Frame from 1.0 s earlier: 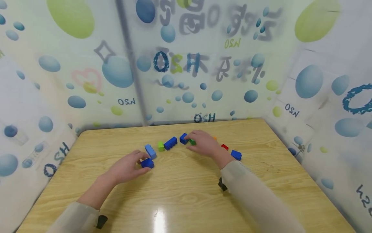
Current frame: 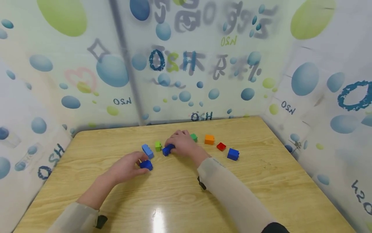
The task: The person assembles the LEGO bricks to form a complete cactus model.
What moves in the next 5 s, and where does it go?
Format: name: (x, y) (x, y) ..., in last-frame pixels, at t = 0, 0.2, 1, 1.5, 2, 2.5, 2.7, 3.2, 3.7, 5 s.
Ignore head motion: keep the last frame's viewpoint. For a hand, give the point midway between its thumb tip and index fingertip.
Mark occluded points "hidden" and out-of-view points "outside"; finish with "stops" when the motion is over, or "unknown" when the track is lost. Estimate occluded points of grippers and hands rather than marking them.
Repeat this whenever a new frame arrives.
dark blue square brick: (146, 165) (146, 165) (160, 164) (176, 165) (184, 167) (184, 168) (184, 168) (184, 168) (184, 170) (184, 172)
long dark blue brick: (169, 150) (169, 151) (188, 151) (199, 156) (202, 157) (201, 158) (200, 157) (193, 158) (189, 163) (187, 163)
left hand: (146, 167) (146, 167) (159, 164) (173, 164) (180, 168) (180, 168) (180, 168) (179, 168) (179, 168) (180, 164)
right hand: (164, 149) (165, 151) (184, 152) (194, 155) (197, 155) (195, 156) (194, 156) (188, 158) (183, 163) (183, 162)

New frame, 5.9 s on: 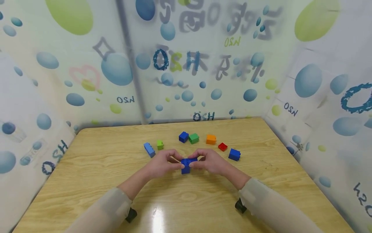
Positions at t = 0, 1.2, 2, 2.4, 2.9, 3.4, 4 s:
left hand: (180, 163) (181, 163) (181, 163) (166, 149) (156, 140) (158, 143) (159, 141)

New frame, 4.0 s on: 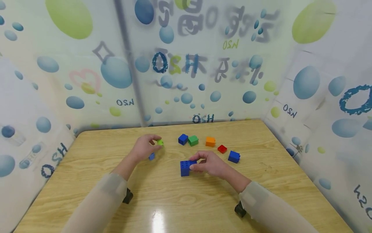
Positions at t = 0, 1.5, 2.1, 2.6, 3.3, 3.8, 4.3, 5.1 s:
lime green square brick: (160, 142) (180, 159) (184, 161) stops
left hand: (159, 143) (177, 159) (182, 161) (183, 160) (183, 161) (183, 162) (183, 161) (160, 154)

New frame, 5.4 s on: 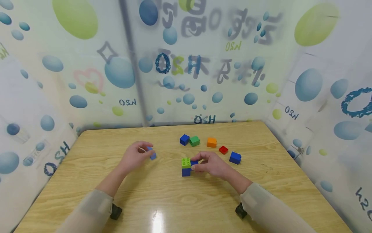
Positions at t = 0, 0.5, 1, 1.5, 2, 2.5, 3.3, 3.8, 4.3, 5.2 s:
long light blue brick: (152, 153) (150, 152) (149, 153) (150, 152) (159, 153) (168, 154) (177, 156) (180, 158) stops
left hand: (151, 149) (149, 148) (150, 150) (151, 154) (157, 149) (167, 149) (180, 157) (184, 157) stops

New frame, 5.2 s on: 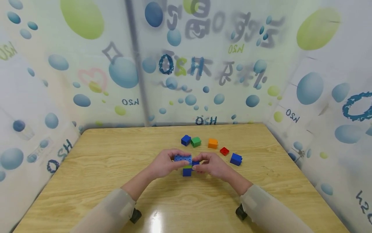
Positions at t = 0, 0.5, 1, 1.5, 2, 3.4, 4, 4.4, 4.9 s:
dark blue square brick: (186, 140) (186, 140) (186, 140) (186, 140) (186, 140) (186, 140) (185, 140) (179, 142) (174, 142)
left hand: (187, 158) (187, 159) (187, 160) (187, 159) (186, 158) (183, 138) (185, 139) (178, 140) (171, 140)

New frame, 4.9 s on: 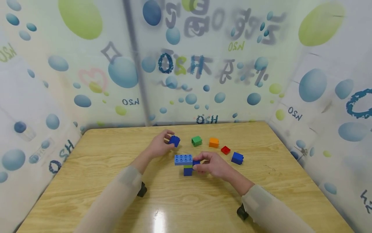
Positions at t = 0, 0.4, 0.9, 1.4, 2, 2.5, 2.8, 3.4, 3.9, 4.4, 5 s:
dark blue square brick: (174, 141) (170, 140) (170, 143) (171, 150) (173, 153) stops
left hand: (171, 139) (168, 140) (168, 142) (171, 150) (173, 153) stops

